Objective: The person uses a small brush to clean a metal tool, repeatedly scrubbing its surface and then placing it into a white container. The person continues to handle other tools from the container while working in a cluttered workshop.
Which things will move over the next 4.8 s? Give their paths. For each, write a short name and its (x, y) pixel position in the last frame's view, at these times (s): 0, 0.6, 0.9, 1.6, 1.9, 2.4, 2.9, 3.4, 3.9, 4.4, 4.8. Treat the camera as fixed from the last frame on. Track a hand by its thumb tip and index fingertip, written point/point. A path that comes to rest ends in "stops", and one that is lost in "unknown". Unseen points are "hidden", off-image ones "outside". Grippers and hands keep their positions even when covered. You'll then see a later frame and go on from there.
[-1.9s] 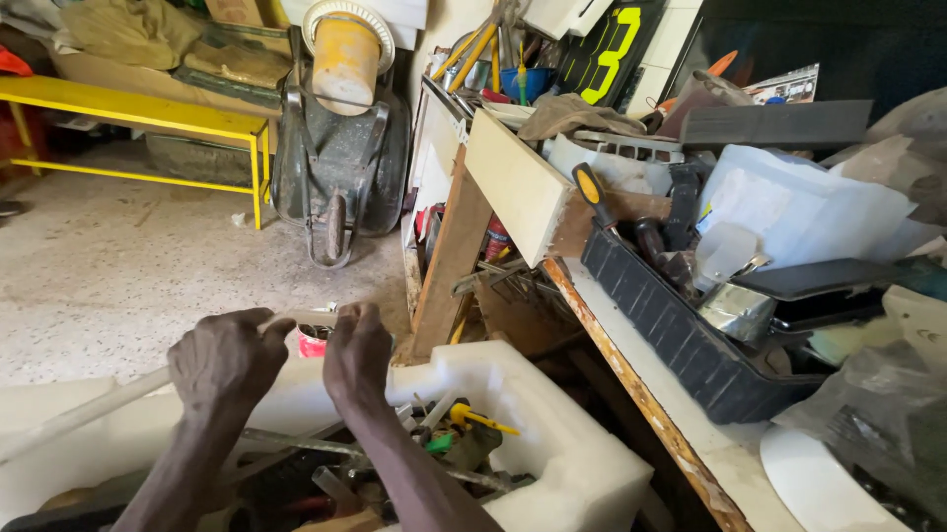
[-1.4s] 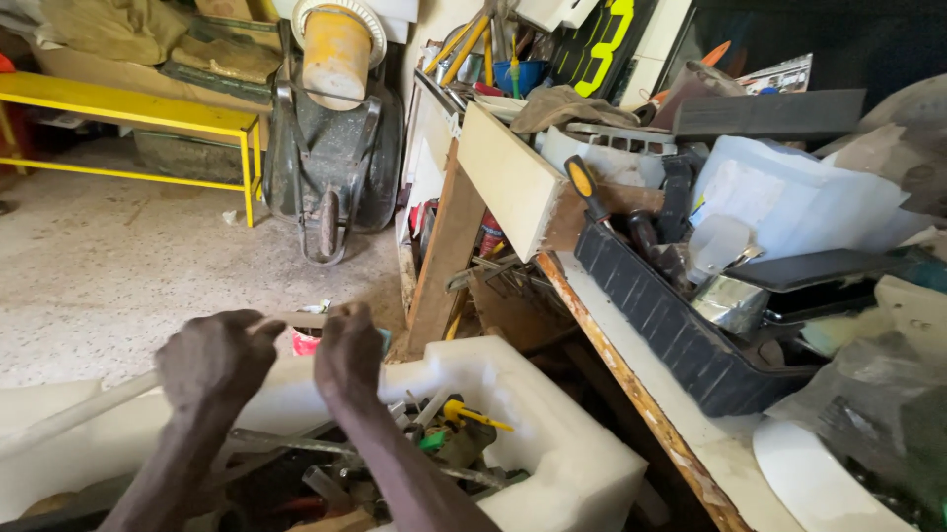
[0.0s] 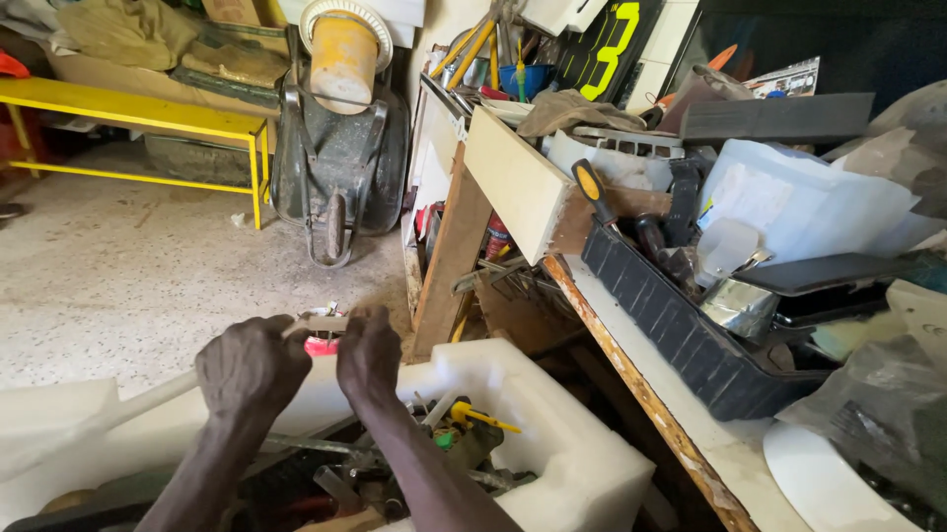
long translucent white plastic tube: (175, 387) (173, 386) (143, 381) (146, 389) (144, 385) (159, 388) (155, 387) (164, 388) (169, 387) (172, 385) (166, 389)
left hand: (299, 336)/(296, 328) (300, 331)/(293, 323) (269, 323)/(262, 315) (268, 327)/(261, 320) (267, 331)/(262, 326) (283, 332)/(277, 325) (281, 333)/(274, 326) (285, 331)/(280, 328) (286, 333)/(278, 356) (292, 328)/(281, 348) (282, 330)/(279, 354)
right hand: (354, 319)/(350, 322) (355, 310)/(345, 321) (319, 331)/(315, 338) (322, 339)/(319, 333) (319, 345)/(321, 342) (338, 346)/(346, 318) (325, 347)/(351, 319) (348, 340)/(356, 329) (329, 343)/(360, 315) (336, 336)/(356, 310) (336, 329)/(334, 324)

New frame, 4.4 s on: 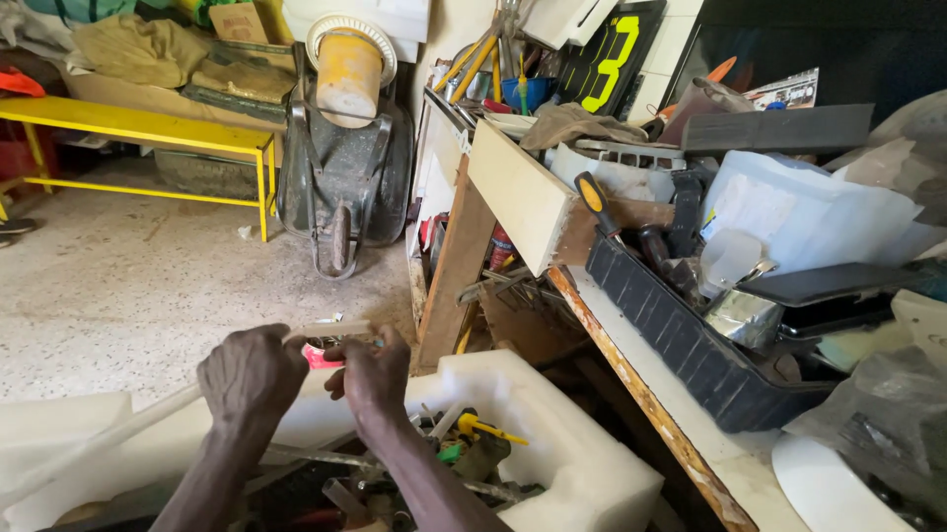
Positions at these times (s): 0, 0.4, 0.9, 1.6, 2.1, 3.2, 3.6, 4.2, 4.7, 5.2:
long translucent white plastic tube: (180, 399) (174, 403) (150, 390) (190, 393) (199, 397) (210, 403) (173, 397) (184, 411) (213, 405) (199, 402)
left hand: (299, 341)/(288, 361) (289, 343)/(286, 367) (261, 331)/(259, 330) (292, 340)/(304, 353) (313, 345)/(317, 330) (330, 356)/(331, 351) (293, 343)/(286, 335) (313, 356)/(305, 362) (344, 361)/(334, 362) (327, 348)/(311, 352)
right hand: (342, 349)/(362, 323) (343, 342)/(340, 337) (311, 360)/(309, 360) (375, 342)/(353, 353) (386, 342)/(378, 343) (409, 334)/(396, 343) (364, 347)/(354, 358) (376, 342)/(366, 348) (401, 331)/(384, 342) (370, 322)/(368, 324)

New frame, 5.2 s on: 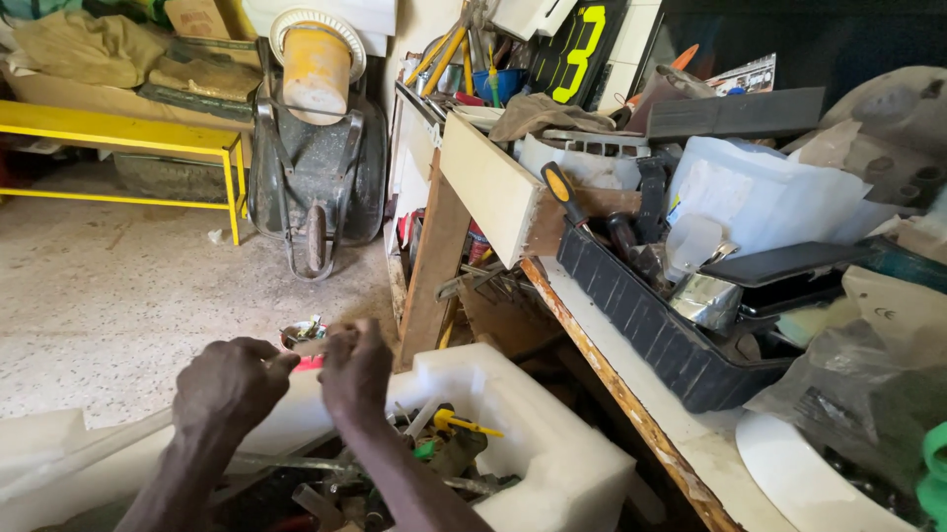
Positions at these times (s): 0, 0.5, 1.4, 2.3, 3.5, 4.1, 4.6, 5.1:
long translucent white plastic tube: (158, 420) (180, 424) (181, 419) (177, 421) (177, 423) (181, 420) (174, 425) (153, 435)
left hand: (296, 355)/(280, 359) (321, 365)/(308, 367) (326, 359)/(318, 372) (317, 356)/(301, 375) (315, 363)/(304, 367) (321, 357)/(304, 374) (319, 362)/(312, 363) (298, 377)/(310, 369)
right hand: (339, 325)/(338, 327) (363, 332)/(360, 329) (355, 358)/(344, 355) (330, 326)/(336, 311) (355, 343)/(361, 333) (354, 356)/(388, 339) (355, 348)/(360, 339) (349, 391)/(348, 390)

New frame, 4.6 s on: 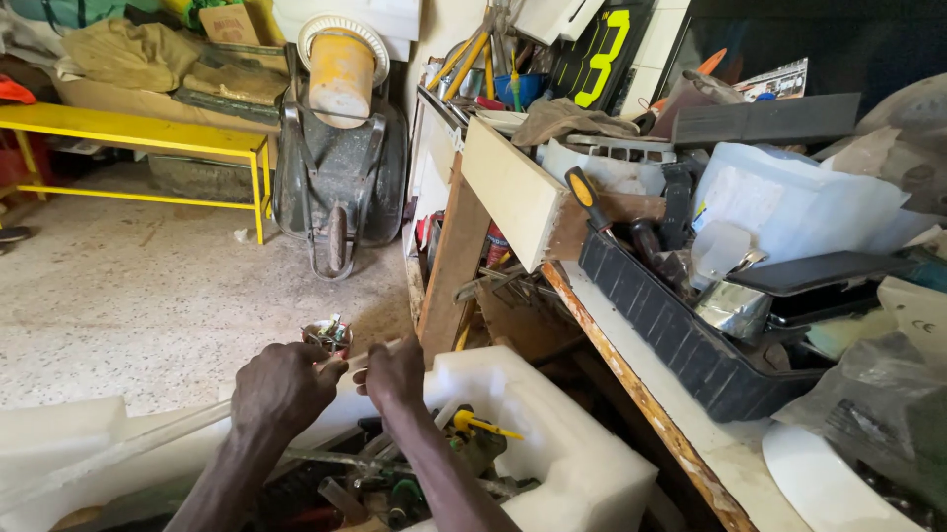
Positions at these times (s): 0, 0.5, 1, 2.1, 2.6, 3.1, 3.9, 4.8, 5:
long translucent white plastic tube: (204, 417) (183, 426) (181, 430) (155, 431) (144, 427) (152, 432) (122, 465) (140, 454) (141, 452)
long thin metal file: (380, 465) (380, 465) (380, 465) (379, 473) (412, 437) (347, 360) (294, 381) (310, 384) (309, 386)
left hand: (342, 360)/(335, 361) (321, 375)/(332, 367) (329, 382)/(345, 365) (301, 387)/(309, 386) (292, 385)/(289, 394) (309, 382)/(314, 385) (298, 392)/(299, 397) (309, 389)/(308, 395) (308, 393)/(302, 399)
right hand: (377, 347)/(382, 339) (370, 390)/(368, 389) (352, 352)/(349, 361) (403, 466)/(393, 464) (451, 442)/(428, 445) (362, 368)/(366, 374) (329, 390)/(315, 374) (332, 397)/(320, 394) (338, 397)/(324, 397)

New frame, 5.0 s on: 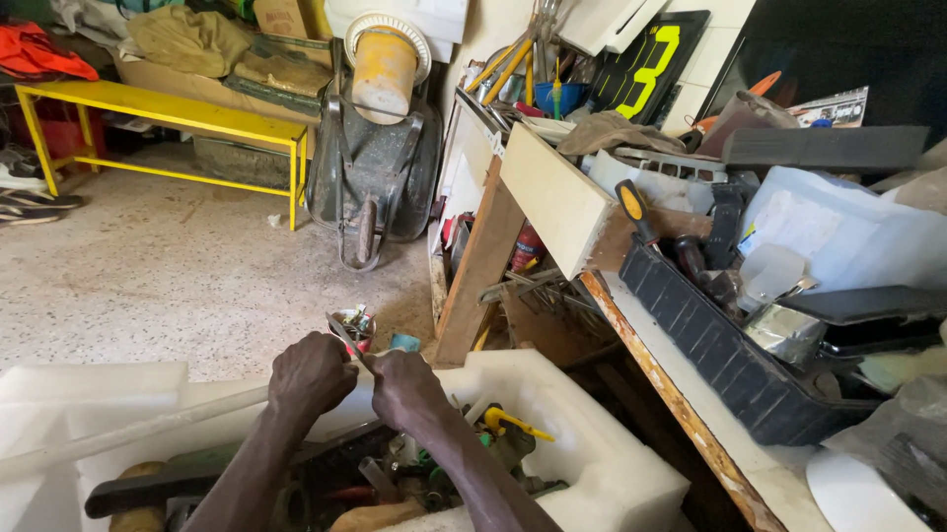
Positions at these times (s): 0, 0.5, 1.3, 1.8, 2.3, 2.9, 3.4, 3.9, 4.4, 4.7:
left hand: (350, 371)/(343, 376) (349, 374)/(335, 378) (353, 371)/(349, 377) (355, 362)/(342, 351) (347, 370)/(346, 372) (343, 371)/(342, 378) (351, 363)/(351, 368) (346, 358)/(349, 369) (344, 367)/(340, 376) (352, 360)/(344, 360)
right hand: (376, 377)/(362, 376) (379, 389)/(372, 383) (373, 389)/(375, 379) (387, 386)/(387, 386) (408, 397)/(388, 385) (404, 407)/(382, 392) (390, 411)/(381, 394) (390, 416)/(381, 403) (396, 403)/(384, 404) (378, 380)/(363, 364)

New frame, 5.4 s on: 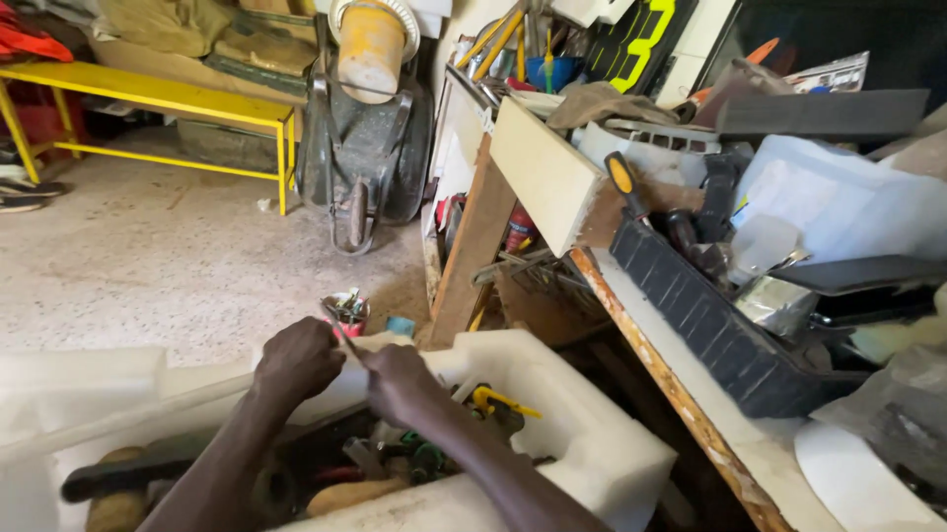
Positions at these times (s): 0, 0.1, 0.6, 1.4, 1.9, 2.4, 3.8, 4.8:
right hand: (371, 373)/(367, 368) (381, 391)/(370, 393) (383, 388)/(374, 379) (364, 368)/(364, 366) (361, 364)/(364, 363) (384, 377)/(380, 373) (375, 389)/(363, 374) (362, 365)/(368, 349)

